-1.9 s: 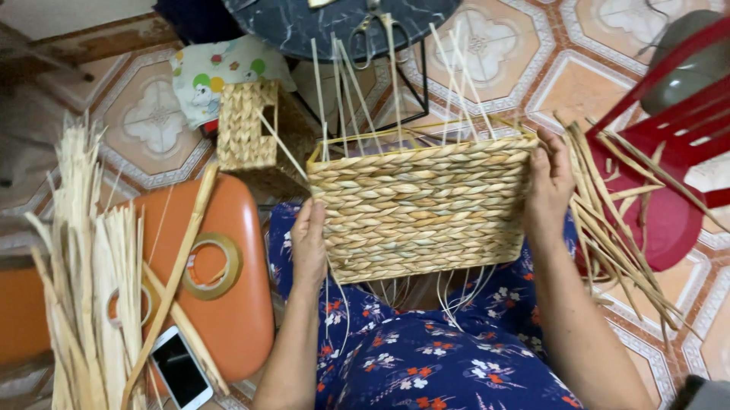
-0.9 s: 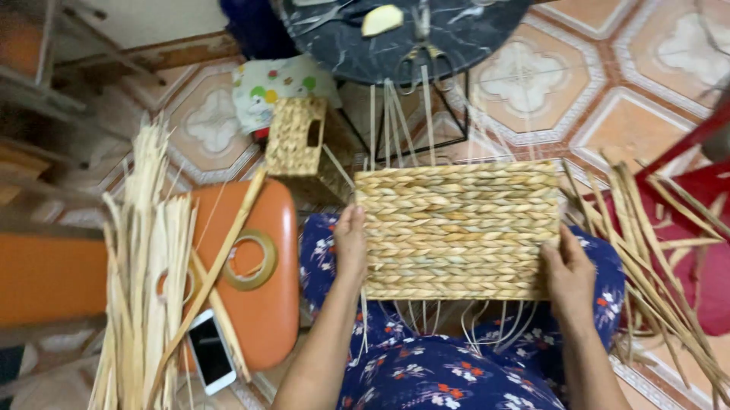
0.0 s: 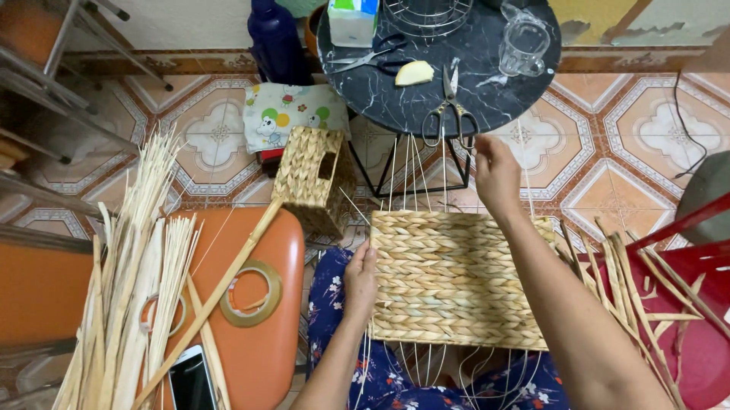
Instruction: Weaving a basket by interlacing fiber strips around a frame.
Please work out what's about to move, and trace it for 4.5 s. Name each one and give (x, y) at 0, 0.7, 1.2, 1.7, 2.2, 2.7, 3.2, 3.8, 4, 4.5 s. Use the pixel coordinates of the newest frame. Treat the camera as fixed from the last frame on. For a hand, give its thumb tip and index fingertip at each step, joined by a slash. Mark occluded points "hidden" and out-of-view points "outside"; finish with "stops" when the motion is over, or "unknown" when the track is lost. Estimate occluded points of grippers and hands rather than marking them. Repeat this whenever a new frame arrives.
woven basket with yellow wire frame: (456, 279) (455, 279) (472, 282) (476, 285) (478, 288) (481, 288) (479, 287) (481, 281) (484, 280) (476, 280)
large metal scissors: (449, 106) (465, 110) (591, 186) (439, 331) (426, 337) (512, 346) (566, 367) (577, 377) (590, 374) (594, 389)
left hand: (371, 251)/(372, 240) (370, 254)/(372, 241) (390, 314)/(386, 301) (386, 306)/(380, 303) (390, 308)/(382, 305) (369, 282)/(366, 269) (387, 286)/(381, 269) (391, 284)/(383, 261) (465, 308)/(467, 298) (546, 335)/(539, 324)
right hand: (479, 153)/(476, 139) (467, 134)/(475, 101) (563, 213)/(582, 166) (461, 367)/(452, 319) (442, 369)/(433, 322) (515, 391)/(521, 346) (563, 401)/(580, 369) (571, 395)/(589, 367) outside/(607, 378) outside/(612, 389)

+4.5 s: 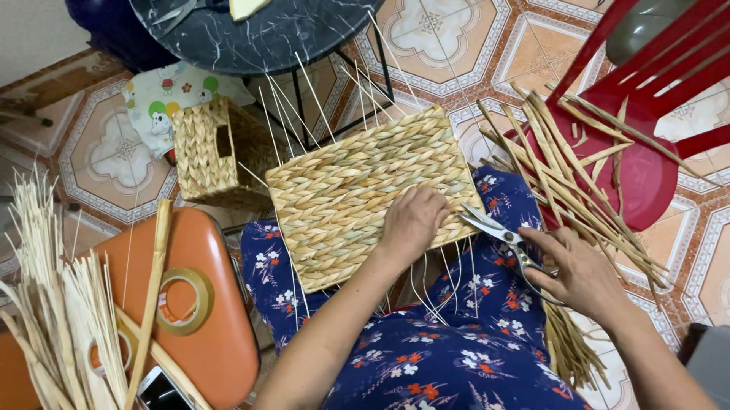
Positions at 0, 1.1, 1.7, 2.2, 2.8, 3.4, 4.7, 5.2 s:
woven basket with yellow wire frame: (373, 197) (377, 199) (376, 208) (359, 167) (331, 154) (382, 201) (381, 189) (373, 184)
large metal scissors: (511, 239) (505, 222) (490, 215) (534, 214) (534, 197) (516, 194) (535, 210) (565, 194)
left hand: (450, 215)/(442, 209) (275, 211)/(261, 202) (283, 226)/(290, 209) (261, 220)/(269, 193) (227, 200)/(223, 166) (405, 250)/(416, 232) (370, 286)/(366, 276) (338, 246)/(329, 235)
right hand: (526, 273)/(525, 232) (503, 257)/(515, 218) (487, 245)/(501, 207) (521, 236)/(532, 207) (521, 220)/(523, 193) (512, 214)/(506, 198) (518, 226)/(523, 206) (550, 212)/(558, 189)

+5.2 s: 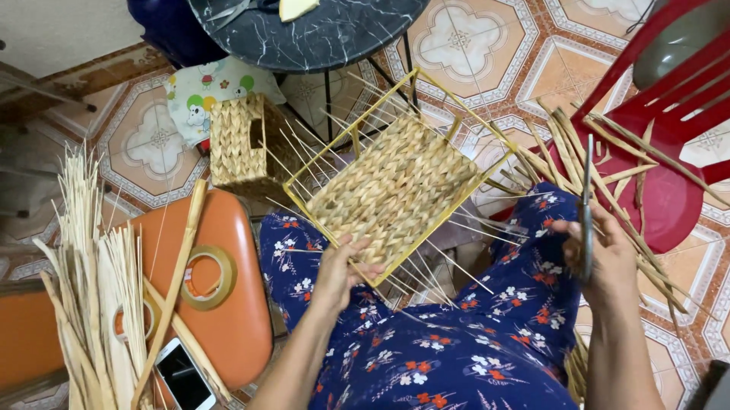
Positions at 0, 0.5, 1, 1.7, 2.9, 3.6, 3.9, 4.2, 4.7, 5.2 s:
woven basket with yellow wire frame: (396, 188) (379, 188) (392, 205) (427, 263) (436, 234) stops
large metal scissors: (586, 210) (614, 231) (584, 251) (604, 310) (660, 403) outside (571, 357) (567, 342) (561, 332) (566, 350)
bunch of short fiber offcuts: hidden (455, 229) (443, 304) (476, 331) (469, 326) (472, 322) (475, 321) (483, 318) (483, 316) hidden
left hand: (358, 244)/(348, 234) (281, 290)/(288, 257) (229, 313)/(242, 251) (297, 314)/(299, 273) (530, 304)/(520, 270) (531, 274)/(517, 265) (540, 279)/(519, 269) (552, 286)/(527, 285) (547, 290)/(531, 278) (507, 311)/(493, 287)
right hand: (570, 226)/(579, 206) (609, 251)/(616, 224) (580, 291)/(584, 235) (596, 312)/(584, 283) outside/(685, 389) outside (567, 404)/(588, 356) (559, 392)/(582, 348) (556, 379)/(579, 337) (569, 396)/(589, 350)

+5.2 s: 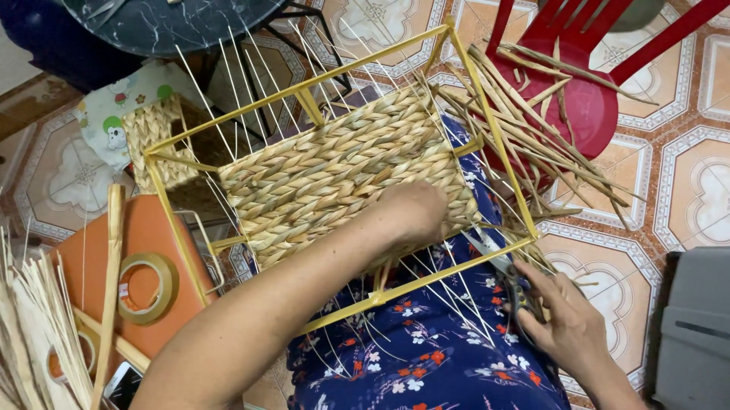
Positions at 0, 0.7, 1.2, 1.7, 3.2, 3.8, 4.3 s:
woven basket with yellow wire frame: (344, 182) (345, 176) (341, 188) (341, 188) (341, 216) stops
large metal scissors: (504, 268) (490, 255) (489, 250) (508, 282) (472, 139) (466, 143) (463, 144)
bunch of short fiber offcuts: hidden hidden (416, 271) (431, 249) (399, 84) (399, 82) (393, 81)
left hand: (440, 244)/(424, 226) (453, 192)/(444, 191) (405, 302)/(380, 296) (412, 264)/(407, 281) (422, 106)/(414, 115) (421, 105)/(413, 115) (415, 100)/(411, 109)
right hand: (515, 308)/(522, 260) (500, 297)/(501, 251) (505, 292)/(507, 244) (535, 321)/(525, 270) (495, 178)/(485, 136) (481, 180)/(465, 133) (474, 180)/(463, 132)

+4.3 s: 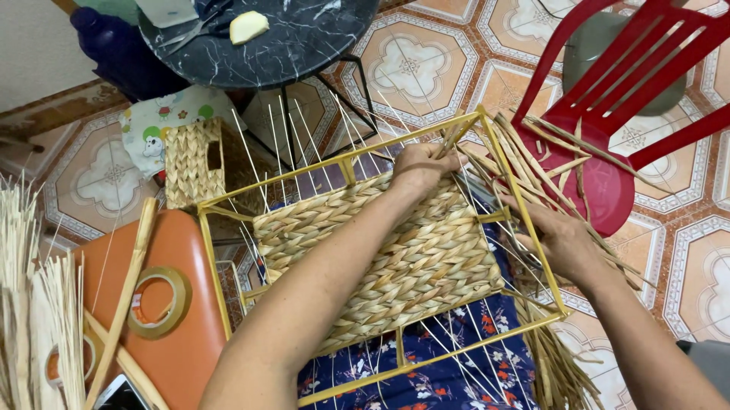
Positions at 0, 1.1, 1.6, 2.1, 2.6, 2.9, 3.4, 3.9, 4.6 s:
large metal scissors: (502, 207) (513, 214) (510, 210) (578, 245) (595, 378) (488, 290) (437, 242) (431, 240) (455, 276)
bunch of short fiber offcuts: (448, 142) (445, 164) (443, 163) (382, 164) (409, 184) (412, 161) (412, 156) (411, 150) hidden
left hand: (463, 161)/(457, 167) (454, 195)/(445, 201) (454, 190)/(449, 194) (394, 194)/(393, 193) (424, 205)/(418, 204) (413, 191)/(410, 190) (406, 190)/(397, 190) (404, 183)/(401, 186) (409, 218)/(400, 216)
right hand: (508, 243)/(504, 197) (536, 247)/(524, 210) (531, 240)/(515, 204) (577, 273)/(578, 231) (611, 397)/(585, 352) (491, 339)/(496, 282) (442, 289)/(447, 237) (439, 275)/(435, 231) (466, 323)/(465, 265)

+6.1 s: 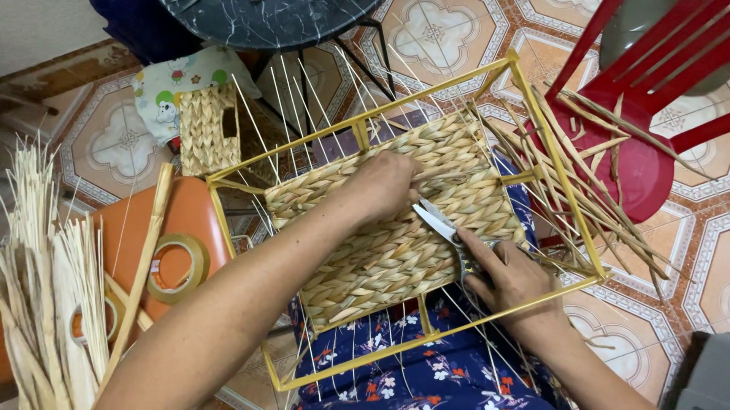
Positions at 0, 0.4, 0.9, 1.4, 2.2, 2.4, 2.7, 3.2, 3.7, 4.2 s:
large metal scissors: (457, 239) (460, 241) (450, 246) (452, 234) (443, 230) (442, 229) (434, 225) (423, 230) (394, 219) (412, 219)
bunch of short fiber offcuts: (431, 177) (425, 169) (163, 152) (371, 133) stops
left hand: (415, 197)/(410, 196) (423, 196)/(410, 199) (175, 184)/(191, 209) (182, 230)/(167, 211) (355, 205)/(381, 188) (351, 212)/(390, 185) (353, 214)/(384, 195) (329, 211)/(329, 194) (320, 191)/(335, 179) (289, 196)/(292, 191)
right hand: (470, 283)/(462, 227) (472, 282)/(465, 231) (468, 289)/(459, 236) (467, 281)/(459, 228) (459, 271)/(443, 216) (458, 269)/(442, 213) (447, 266)/(433, 210) (442, 267)/(426, 215) (415, 253)/(393, 203) (432, 255)/(413, 206)

